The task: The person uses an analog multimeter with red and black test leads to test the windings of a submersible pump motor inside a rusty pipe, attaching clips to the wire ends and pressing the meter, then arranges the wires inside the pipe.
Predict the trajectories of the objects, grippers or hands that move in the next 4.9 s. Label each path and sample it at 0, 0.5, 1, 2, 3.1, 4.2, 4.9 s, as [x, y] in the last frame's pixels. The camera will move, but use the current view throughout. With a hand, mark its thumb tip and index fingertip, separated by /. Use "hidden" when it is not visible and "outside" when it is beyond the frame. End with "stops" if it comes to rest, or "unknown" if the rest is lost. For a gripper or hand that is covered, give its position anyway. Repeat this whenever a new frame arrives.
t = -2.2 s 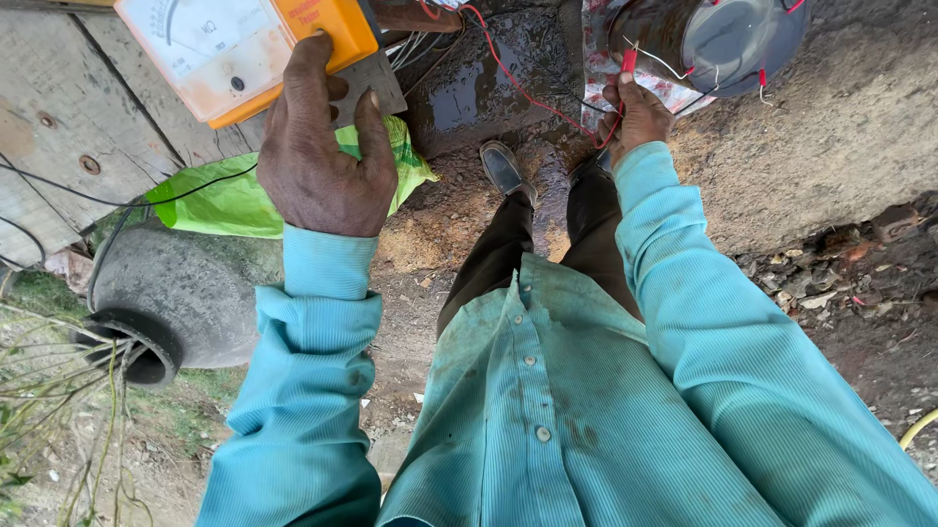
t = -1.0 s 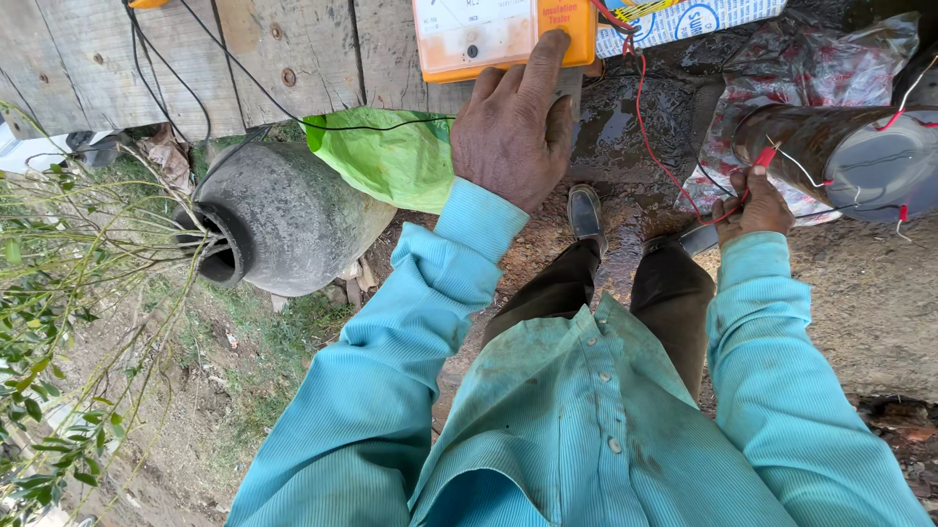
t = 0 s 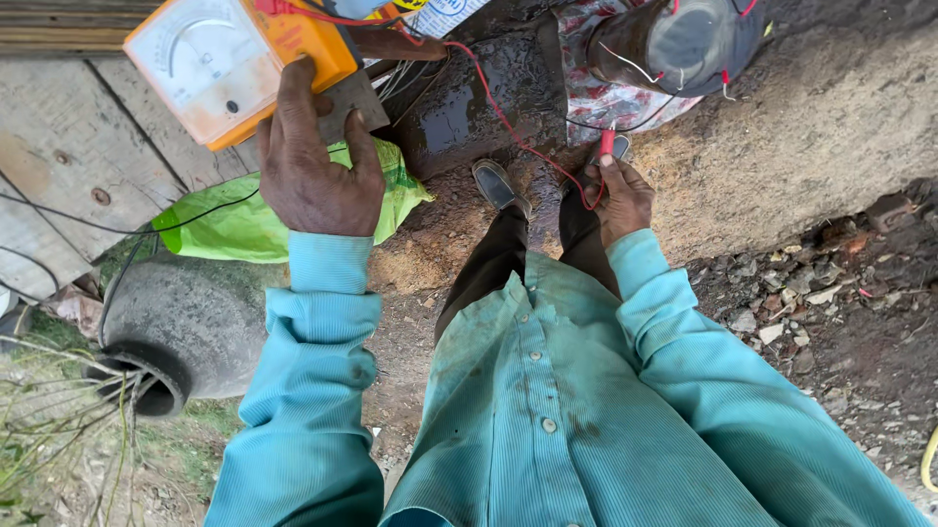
red test lead with alligator clip: [607, 143] [626, 179] [620, 191] [669, 137] [647, 113] [649, 102] [644, 109]
left hand: [353, 120]/[300, 67] [357, 120]/[295, 55] [373, 110]/[311, 40] [367, 115]/[308, 57] [354, 139]/[301, 82] [384, 99]/[339, 45] [364, 103]/[316, 51]
right hand: [604, 135]/[595, 141] [625, 176]/[612, 174] [616, 188]/[608, 188] [668, 128]/[654, 130] [643, 104]/[631, 111] [647, 102]/[643, 108] [639, 98]/[639, 101]

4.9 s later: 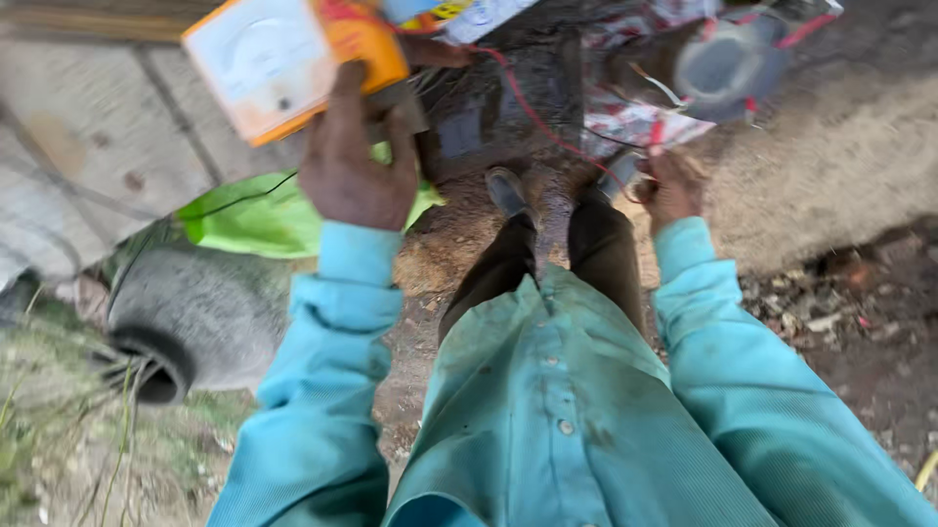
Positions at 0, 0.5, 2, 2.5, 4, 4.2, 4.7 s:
left hand: [392, 110]/[353, 58] [373, 117]/[338, 71] [364, 118]/[316, 58] [381, 112]/[346, 59] [374, 115]/[339, 63] [375, 116]/[337, 65] [364, 116]/[325, 66]
right hand: [652, 123]/[652, 125] [641, 127]/[631, 135] [654, 123]/[643, 124] [652, 128]/[649, 132] [642, 129]/[639, 134] stops

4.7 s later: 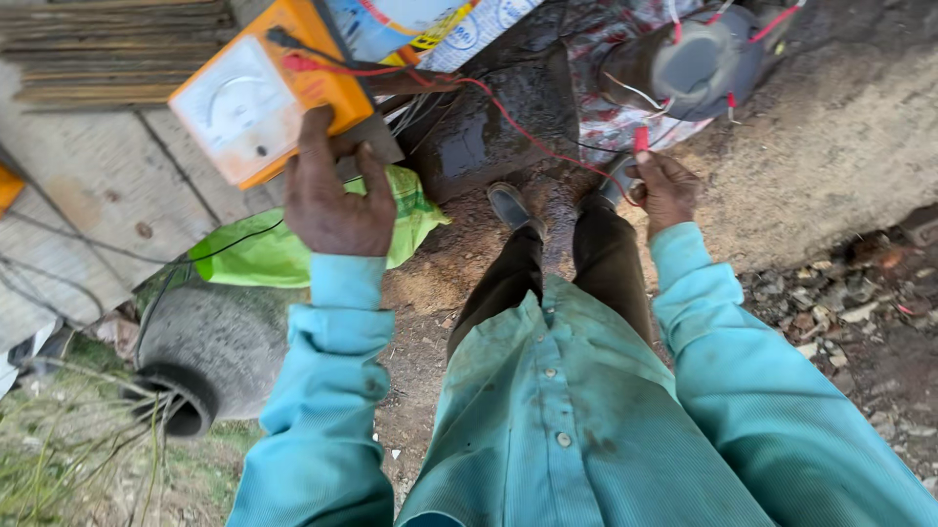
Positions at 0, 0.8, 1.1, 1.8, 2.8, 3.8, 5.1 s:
red test lead with alligator clip: [640, 139] [638, 138] [637, 140] [637, 138] [647, 134] [650, 188] [546, 308]
left hand: [363, 147]/[323, 106] [352, 151]/[314, 109] [350, 151]/[314, 115] [353, 149]/[314, 107] [378, 141]/[338, 95] [440, 169]/[396, 119] [545, 320]/[537, 317]
right hand: [634, 133]/[630, 133] [630, 131]/[626, 134] [629, 134]/[625, 137] [630, 132]/[626, 135] [640, 134]/[639, 138] [645, 189]/[639, 189] [728, 54]/[729, 33]

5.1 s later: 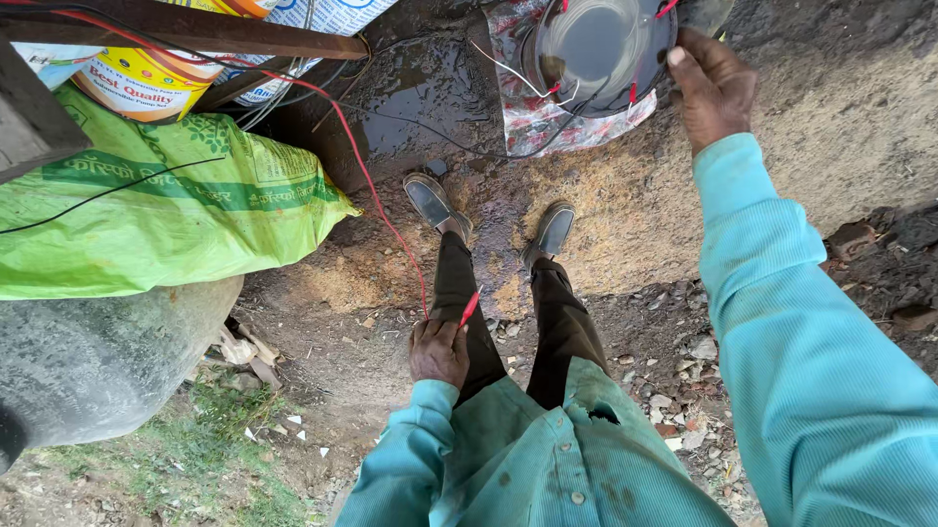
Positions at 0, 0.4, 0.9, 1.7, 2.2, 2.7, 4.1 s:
left hand: [467, 322]/[459, 318] [459, 326]/[452, 319] [458, 318]/[451, 311] [456, 313]/[450, 307] stops
right hand: [665, 35]/[668, 10] [658, 25]/outside unknown

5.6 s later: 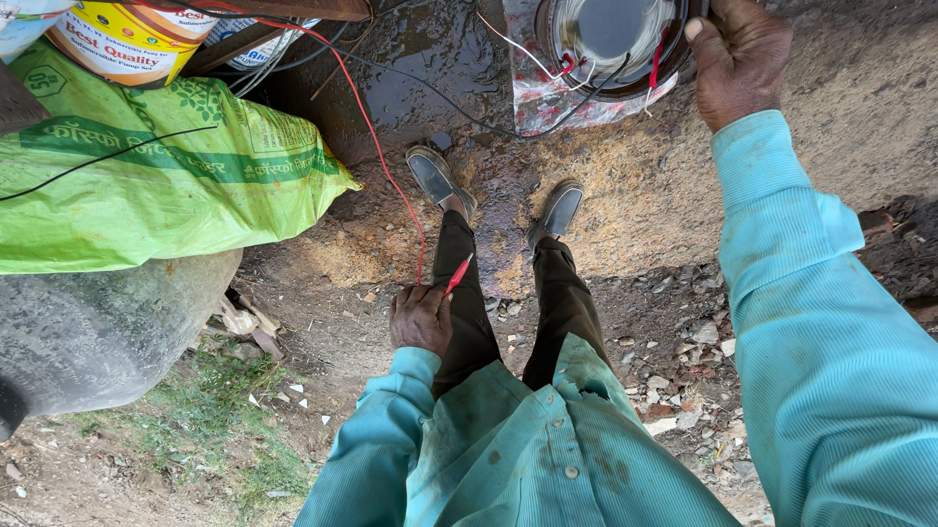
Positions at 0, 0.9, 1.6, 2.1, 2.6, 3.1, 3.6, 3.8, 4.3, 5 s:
red test lead with alligator clip: [459, 274] [475, 231] [607, 194] [635, 174] [597, 304] [632, 312] [667, 205] [654, 164] [624, 105] [582, 116]
left hand: [454, 290]/[446, 280] [469, 260]/[463, 247] [539, 254]/[543, 231] [279, 65]/[224, 3] [409, 231]/[402, 200] [379, 199]/[368, 165] [265, 62]/outside [236, 64]/outside [177, 107]/[84, 40] [161, 109]/[61, 40]
right hand: [682, 6]/outside [621, 182]/[620, 196] [603, 216]/[582, 215] [632, 196]/[619, 189] [564, 306]/[571, 278] [596, 297]/[606, 282] [666, 201]/[665, 199] [657, 165]/[652, 152] [625, 96]/[614, 100] [576, 103]/[572, 104]

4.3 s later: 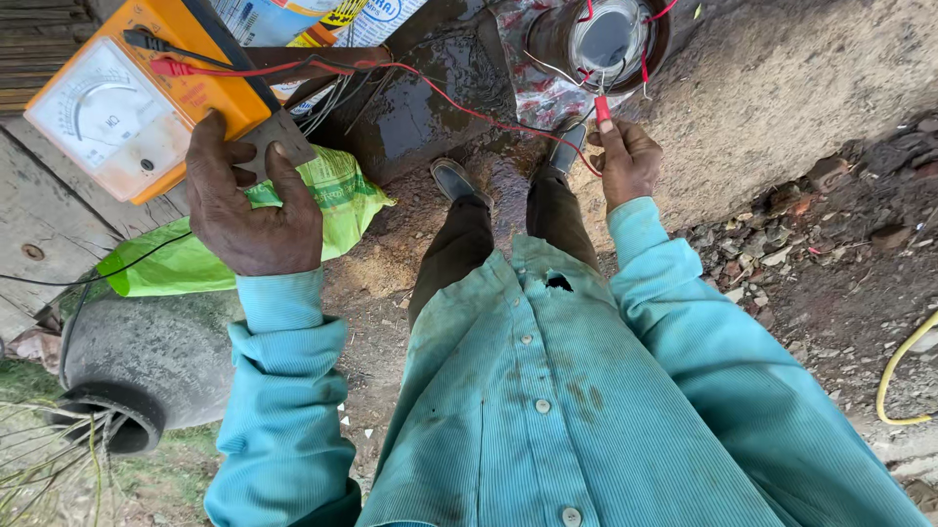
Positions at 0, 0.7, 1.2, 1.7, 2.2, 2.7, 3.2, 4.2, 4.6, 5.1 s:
red test lead with alligator clip: [602, 108] [571, 121] [566, 117] [566, 113] [566, 114] [564, 117] [562, 117] [551, 127] stops
left hand: [275, 158]/[218, 119] [262, 162]/[204, 122] [287, 143]/[219, 107] [290, 133]/[233, 97] [291, 133]/[235, 97] [290, 134]/[233, 97] [285, 135]/[230, 98] [262, 154]/[204, 113] [254, 154]/[198, 115] [253, 154]/[195, 113]
right hand: [602, 102]/[593, 105] [565, 112]/[560, 114] [561, 114]/[557, 112] [564, 111]/[563, 116] [564, 114]/[563, 117] [562, 113]/[561, 116] [559, 115]/[558, 116] [547, 123]/[545, 127] stops

